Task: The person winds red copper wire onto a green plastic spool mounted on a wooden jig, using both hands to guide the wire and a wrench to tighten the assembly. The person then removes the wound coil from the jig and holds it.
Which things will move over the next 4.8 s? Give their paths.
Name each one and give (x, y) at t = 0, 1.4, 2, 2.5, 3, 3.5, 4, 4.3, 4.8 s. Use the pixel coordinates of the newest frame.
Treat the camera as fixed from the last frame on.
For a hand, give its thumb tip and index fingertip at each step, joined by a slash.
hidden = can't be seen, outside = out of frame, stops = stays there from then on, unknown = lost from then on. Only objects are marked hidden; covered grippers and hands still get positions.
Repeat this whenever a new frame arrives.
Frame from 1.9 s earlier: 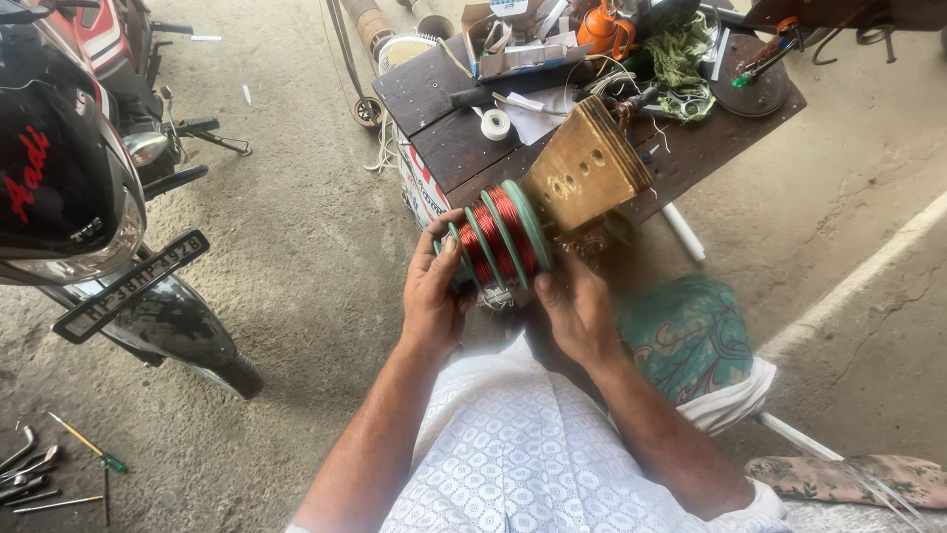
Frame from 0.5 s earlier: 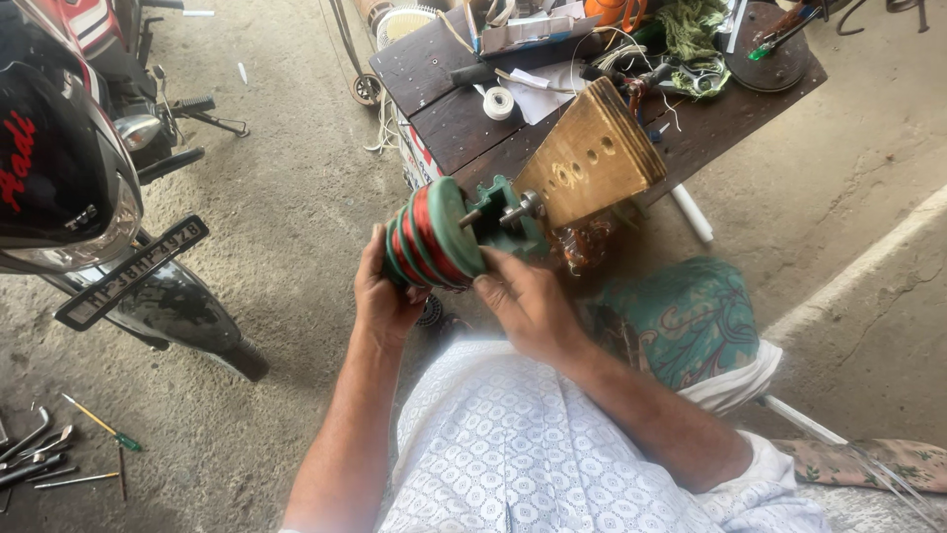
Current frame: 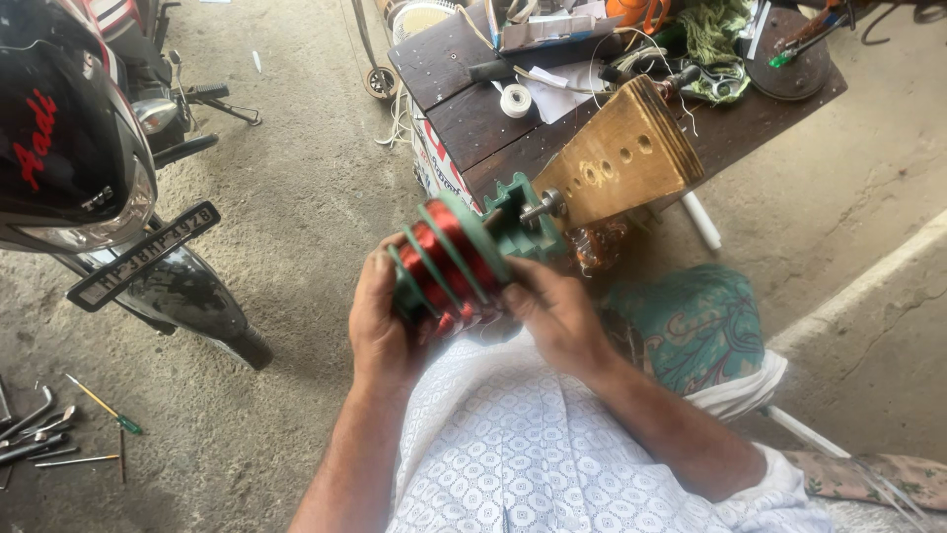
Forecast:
red copper wire coil: (441, 274) (540, 238) (526, 235) (526, 243) (496, 248) (531, 277) (528, 260) (539, 259) (542, 252)
green stepped plastic spool half: (444, 259) (537, 222) (520, 220) (517, 231) (509, 230) (516, 235) (512, 224) (524, 218) (512, 228)
wooden jig board with holes: (621, 152) (604, 174) (578, 173) (585, 178) (588, 172) (588, 172) (589, 169) (595, 172) (591, 186)
left hand: (381, 260)/(415, 242) (476, 201)/(496, 195) (474, 205)/(486, 192) (477, 216)/(467, 200) (475, 220)/(458, 201) (479, 246)/(455, 214) (509, 262)/(453, 186) (512, 255)/(443, 199) (495, 234)/(470, 191)
right hand: (511, 292)/(489, 266) (610, 289)/(581, 260) (601, 187)/(588, 183) (574, 264)/(565, 273) (476, 331)/(463, 332) (561, 360)/(520, 344) (552, 330)/(517, 321) (585, 337)/(533, 313) (627, 276)/(597, 270)

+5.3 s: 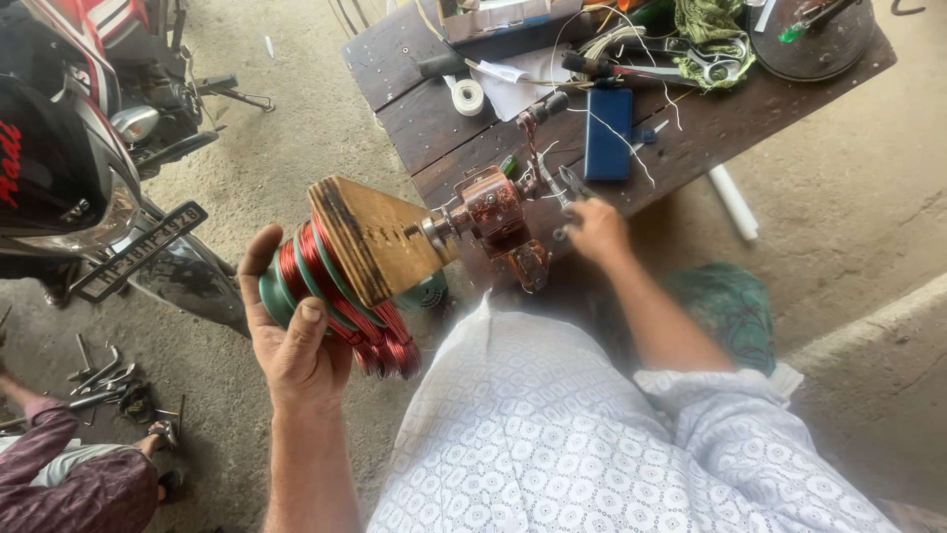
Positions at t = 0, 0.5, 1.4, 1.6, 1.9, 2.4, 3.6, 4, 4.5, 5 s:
red copper wire coil: (349, 303) (344, 304) (348, 304) (357, 303) (343, 306) (344, 299) (333, 308) (325, 310) (332, 309) (347, 308)
wooden jig board with holes: (374, 237) (367, 239) (361, 240) (373, 239) (367, 235) (370, 234) (312, 256) (297, 265) (297, 266) (333, 259)
left hand: (312, 302)/(269, 232) (306, 297)/(253, 231) (312, 303)/(269, 242) (323, 304)/(281, 242) (306, 305)/(261, 244) (316, 301)/(274, 240) (297, 309)/(260, 247) (296, 313)/(258, 252) (298, 314)/(263, 253) (309, 308)/(271, 248)
right hand: (566, 229)/(565, 212) (575, 207)/(582, 206) (426, 238)/(411, 221) (422, 240)/(406, 224) (585, 183)/(582, 178) (533, 201)/(530, 188) (407, 241)/(386, 224) (403, 242)/(385, 231) (407, 246)/(385, 225) (435, 215)/(414, 217)

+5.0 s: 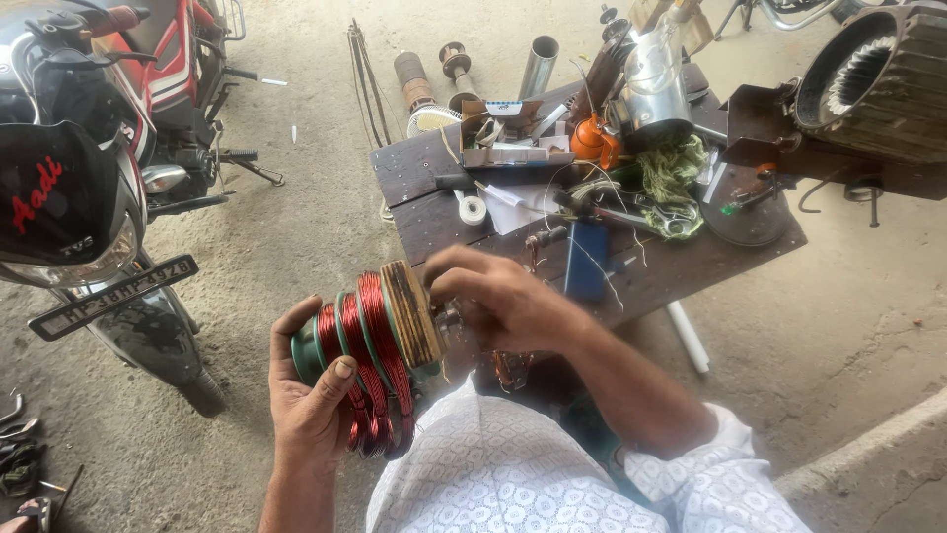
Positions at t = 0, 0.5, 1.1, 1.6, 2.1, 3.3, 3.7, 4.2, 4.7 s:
red copper wire coil: (370, 366) (369, 364) (368, 359) (358, 363) (388, 367) (402, 369) (391, 367) (427, 355) (406, 354)
green stepped plastic spool half: (345, 335) (345, 338) (347, 335) (309, 352) (359, 340) (433, 320) (433, 315) (411, 322) (395, 324)
wooden jig board with holes: (413, 314) (390, 318) (391, 316) (337, 339) (393, 324) (459, 300) stops
left hand: (342, 360)/(311, 304) (345, 361)/(315, 302) (345, 362)/(314, 303) (336, 378)/(308, 305) (360, 351)/(350, 292) (442, 344)/(446, 308) (443, 345)/(449, 317) (425, 348)/(423, 316) (406, 327)/(406, 305)
right hand: (456, 296)/(440, 295) (460, 309)/(438, 295) (437, 299)/(456, 323) (433, 307)/(427, 312) (394, 467)/(404, 416) (387, 416)/(393, 428) (383, 407)/(385, 417) (386, 410)/(386, 411) (374, 405)/(375, 403)

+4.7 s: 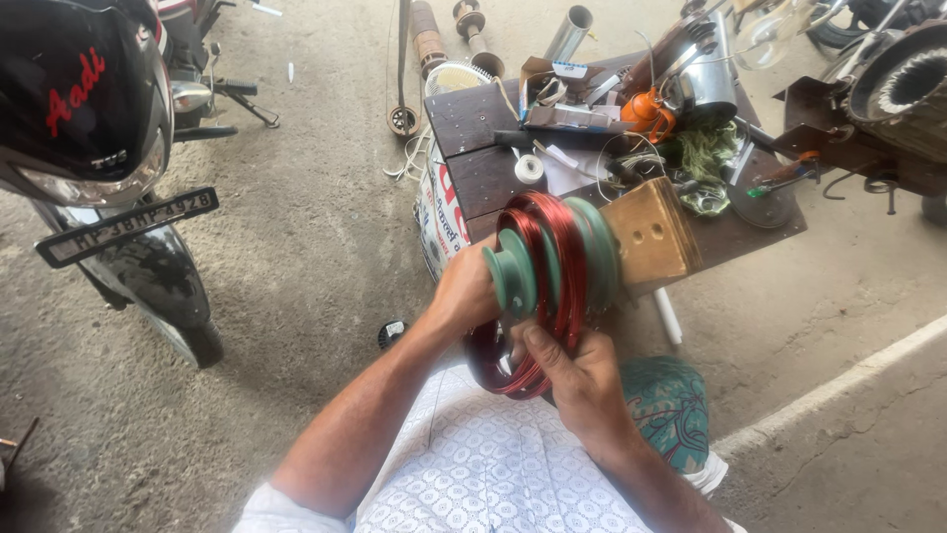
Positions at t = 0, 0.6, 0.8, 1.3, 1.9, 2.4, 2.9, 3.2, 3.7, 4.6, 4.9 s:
red copper wire coil: (536, 296) (488, 290) (485, 292) (468, 346) (539, 385) (683, 350) (692, 278) (670, 237) (684, 237) (672, 243) (672, 243)
wooden jig board with holes: (651, 234) (651, 234) (651, 234) (651, 234) (651, 234) (651, 234) (651, 234) (651, 234) (651, 234) (638, 226) (626, 234)
green stepped plastic spool half: hidden hidden hidden hidden (493, 301) (493, 301) (493, 301) (493, 301) (493, 301) (507, 298) (516, 303)
silver open-ended wrench: hidden hidden hidden hidden hidden (629, 262) (629, 262) (629, 262) (629, 262) (614, 269) (601, 266)
left hand: (518, 274)/(513, 254) (491, 262)/(497, 242) (482, 264)/(485, 253) (435, 349)/(443, 286) (570, 391)/(585, 363) (719, 312)/(701, 284) (708, 380)/(680, 336) (575, 406)/(548, 374) (533, 393)/(516, 371) (602, 281)/(573, 270) (592, 274)/(573, 275)
right hand: (537, 335)/(518, 338) (494, 352)/(496, 341) (493, 347)/(490, 336) (515, 366)/(498, 352) (545, 393)/(532, 381) (707, 378)/(693, 381) (712, 306)/(704, 308) (687, 251)/(680, 256) (698, 246)/(711, 246) (595, 279)/(598, 275) (574, 284)/(584, 279)

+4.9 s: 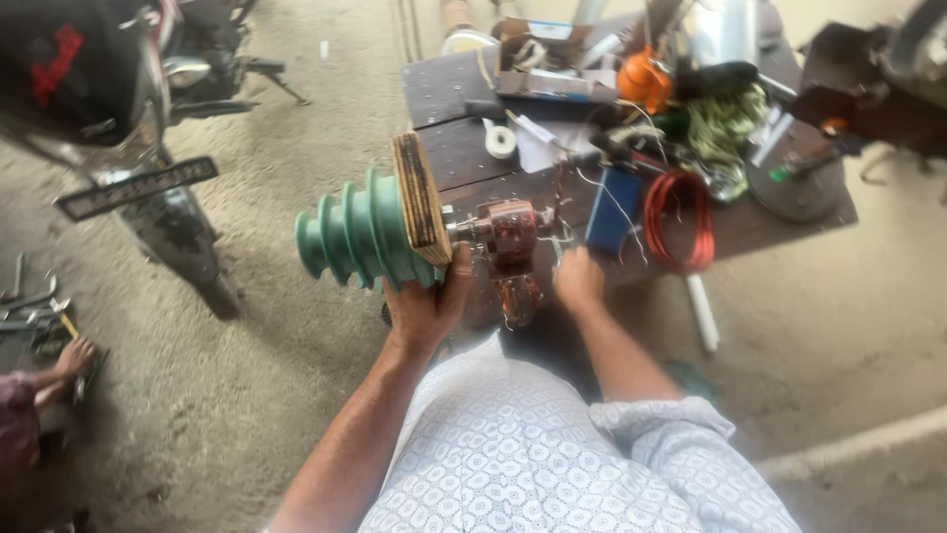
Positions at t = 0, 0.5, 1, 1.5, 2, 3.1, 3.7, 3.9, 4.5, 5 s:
green stepped plastic spool half: (358, 231) (359, 232) (332, 242) (332, 242) (332, 242) (347, 257) (385, 256) (381, 258) (344, 279) (334, 275)
wooden jig board with holes: (422, 198) (429, 205) (392, 200) (392, 200) (423, 193) (418, 222) (464, 197) (455, 201) (418, 229) (405, 235)
green stepped plastic spool half: (402, 275) (408, 276) (367, 272) (367, 272) (367, 272) (375, 292) (365, 282) (364, 287) (335, 302) hidden
silver open-ended wrench: (562, 246) (544, 261) (569, 292) (308, 348) (333, 340) hidden hidden hidden hidden hidden
dark-handled pliers: (579, 259) (579, 259) (579, 259) (579, 259) (579, 259) (586, 272) (661, 215) (649, 163) (556, 190) (538, 204)
left hand: (464, 248)/(449, 248) (471, 254)/(434, 234) (472, 332)/(471, 315) (366, 314)/(376, 290) (402, 285)/(414, 272) (400, 290)/(404, 270) (422, 275)/(430, 246) (422, 274)/(432, 242) (398, 286)/(393, 273) (398, 287)/(393, 285)
right hand: (552, 266)/(565, 261) (556, 275)/(564, 266) (582, 313)/(590, 310) (439, 322)/(459, 262) (444, 285)/(447, 209) (579, 283)/(579, 287) (634, 268)/(641, 230) (645, 220)/(648, 193) (547, 245)/(549, 214) (532, 257)/(530, 228)

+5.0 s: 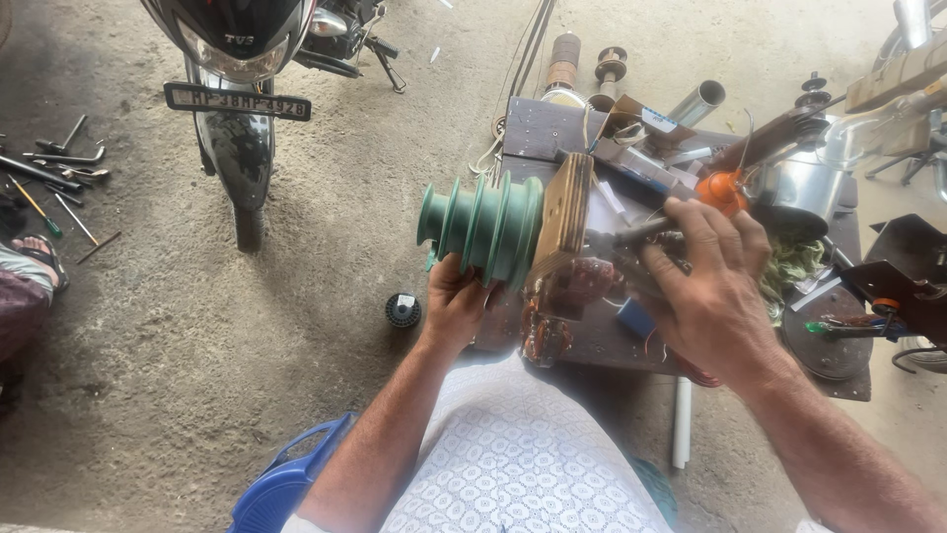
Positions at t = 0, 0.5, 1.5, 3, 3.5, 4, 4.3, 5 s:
green stepped plastic spool half: (481, 225) (480, 223) (494, 237) (494, 237) (494, 237) (501, 239) (489, 233) (500, 223)
wooden jig board with holes: (562, 215) (565, 211) (569, 228) (569, 228) (569, 228) (582, 229) (570, 227) (588, 208)
silver open-ended wrench: hidden hidden (463, 363) (483, 306) (532, 271) (517, 283) (509, 289) (490, 304)
dark-handled pliers: (636, 249) (633, 264) (675, 290) (588, 343) (778, 265) (783, 232) (676, 255) (619, 262)
left hand: (490, 269)/(491, 264) (491, 262)/(498, 257) (455, 353)/(465, 352) (490, 311)/(515, 311) (539, 287)/(538, 247) (551, 281)/(559, 258) (522, 282)/(536, 263) (490, 277)/(498, 268)
right hand: (636, 283)/(645, 258) (644, 309)/(622, 285) (647, 341)/(648, 305) (550, 380)/(546, 373) (683, 274)/(701, 252) (684, 277)/(690, 255) (647, 296)/(654, 263) (648, 309)/(636, 274)

